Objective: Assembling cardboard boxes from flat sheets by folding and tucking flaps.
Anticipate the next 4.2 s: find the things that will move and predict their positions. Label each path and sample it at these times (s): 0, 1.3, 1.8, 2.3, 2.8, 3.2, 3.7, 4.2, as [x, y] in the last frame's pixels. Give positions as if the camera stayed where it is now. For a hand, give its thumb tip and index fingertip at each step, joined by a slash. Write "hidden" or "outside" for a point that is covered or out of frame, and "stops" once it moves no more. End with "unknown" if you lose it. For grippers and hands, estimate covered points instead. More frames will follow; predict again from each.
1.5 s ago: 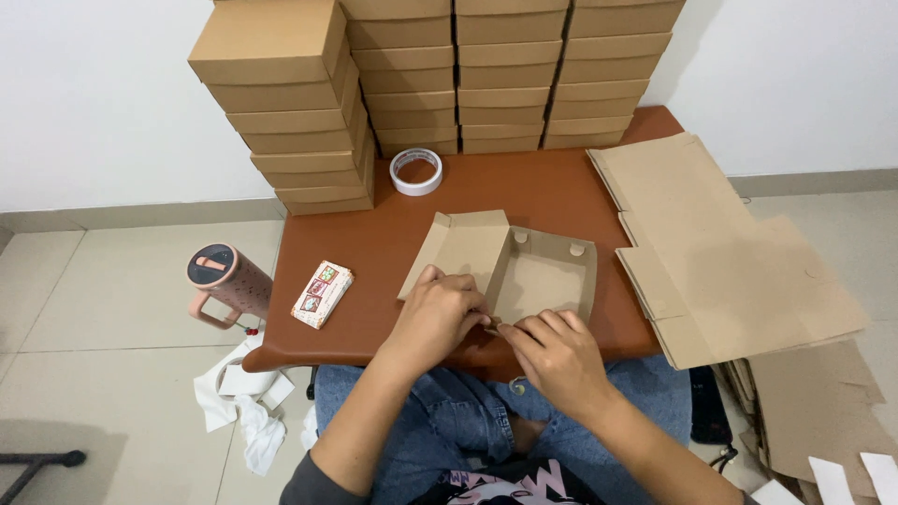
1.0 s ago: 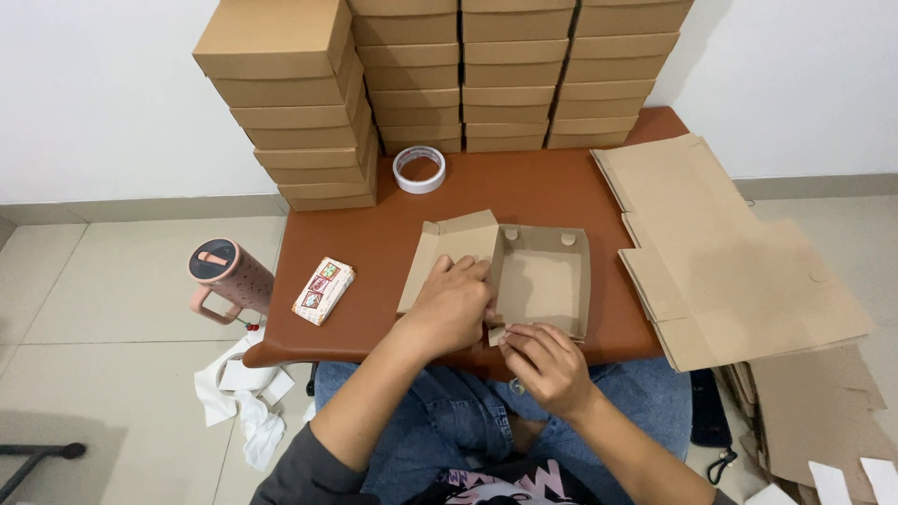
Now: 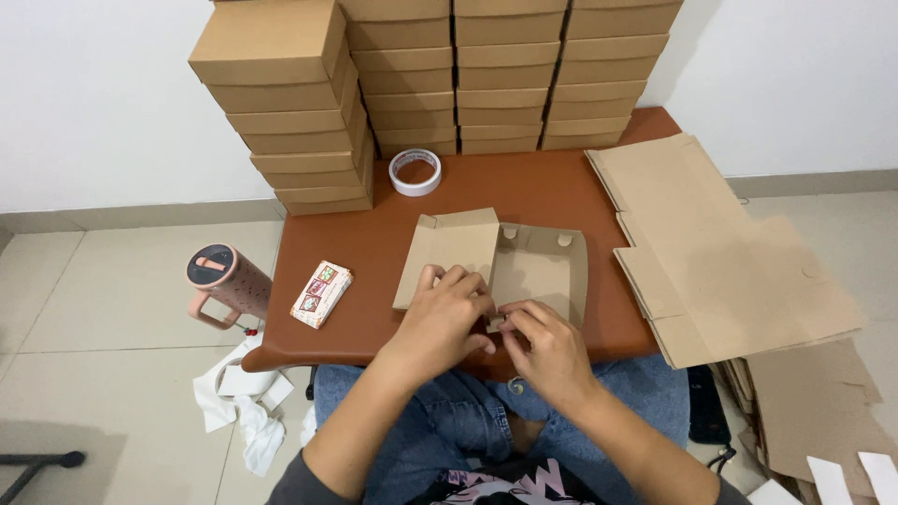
left hand: [485, 339]/[484, 313] [504, 316]/[500, 314] [447, 361]/[443, 355] [454, 359]/[452, 349] [453, 340]/[451, 338] [448, 339]/[448, 338] [446, 337]/[446, 339] [459, 344]/[458, 335]
right hand: [507, 331]/[510, 332] [518, 324]/[513, 322] [537, 315]/[534, 316] [494, 342]/[486, 342] [471, 352]/[476, 357] [465, 349]/[471, 361] [462, 349]/[468, 355] [465, 341]/[467, 343]

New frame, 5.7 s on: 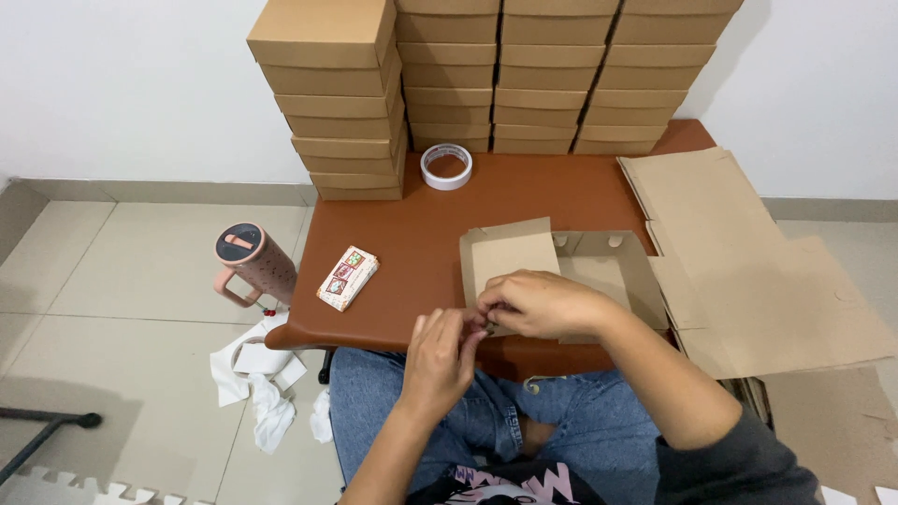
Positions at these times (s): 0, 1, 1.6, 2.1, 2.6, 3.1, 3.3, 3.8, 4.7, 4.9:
brown cardboard box with hinged lid: [561, 269] [536, 263] [536, 262] [528, 267] [527, 267] [527, 260] stops
left hand: [482, 332]/[479, 324] [554, 322]/[551, 324] [595, 328]/[583, 338] [593, 336]/[595, 342] [586, 339]/[592, 340] [577, 337]/[592, 317] [581, 332]/[587, 318] [583, 323]/[593, 305] [528, 336]/[533, 327] [489, 316]/[494, 307]
right hand: [499, 322]/[494, 329] [620, 318]/[611, 305] [610, 328]/[610, 333] [601, 326]/[601, 334] [602, 328]/[596, 335] [594, 335]/[597, 336] [598, 328]/[597, 330] [601, 329]/[594, 321] [546, 343]/[546, 312] [562, 326]/[560, 318]

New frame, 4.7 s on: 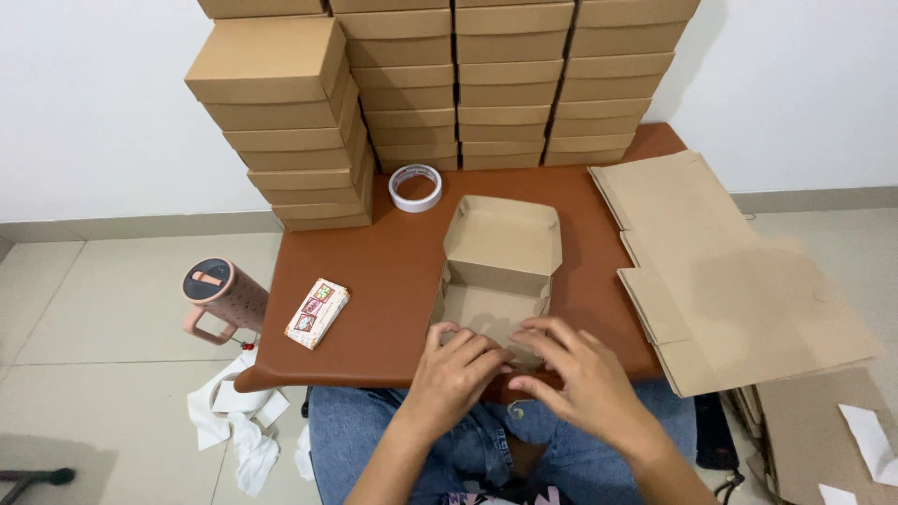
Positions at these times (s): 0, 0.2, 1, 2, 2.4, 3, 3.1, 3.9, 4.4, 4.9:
brown cardboard box with hinged lid: [497, 281] [494, 275] [490, 255] [490, 255] [490, 255] [494, 263] [494, 263] [496, 280] [497, 295] [494, 300]
white card with red pictures: [317, 311] [317, 311] [316, 304] [474, 282] [494, 298] [491, 306] [491, 306] [491, 306] hidden hidden
left hand: [501, 363]/[505, 353] [460, 344]/[464, 334] [332, 327]/[296, 300] [452, 299]/[451, 267] [470, 312]/[473, 298] [441, 221]/[426, 220] [436, 211]/[421, 224] [424, 272]/[436, 247] [424, 318]/[451, 283] [448, 351]/[449, 320]
right hand: [521, 366]/[519, 333] [537, 347]/[535, 338] [330, 298]/[343, 270] [506, 291]/[502, 279] [514, 285]/[510, 291] [542, 207]/[556, 212] [546, 199]/[562, 211] [564, 264]/[547, 237] [585, 301]/[545, 277] [557, 343]/[549, 307]

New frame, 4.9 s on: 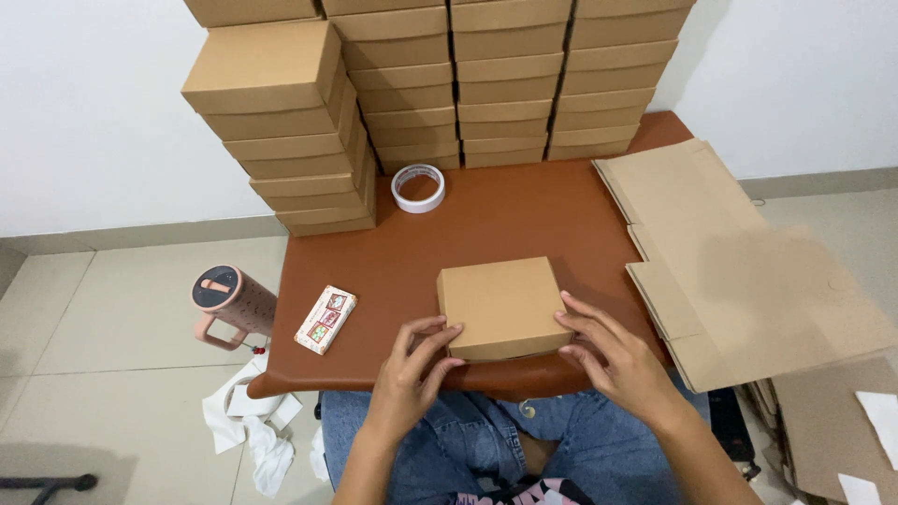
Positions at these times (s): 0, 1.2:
brown cardboard box with hinged lid: [504, 307] [322, 129]
left hand: [457, 360]/[458, 329] [278, 185]/[224, 138]
right hand: [568, 350]/[560, 314] [397, 180]/[412, 115]

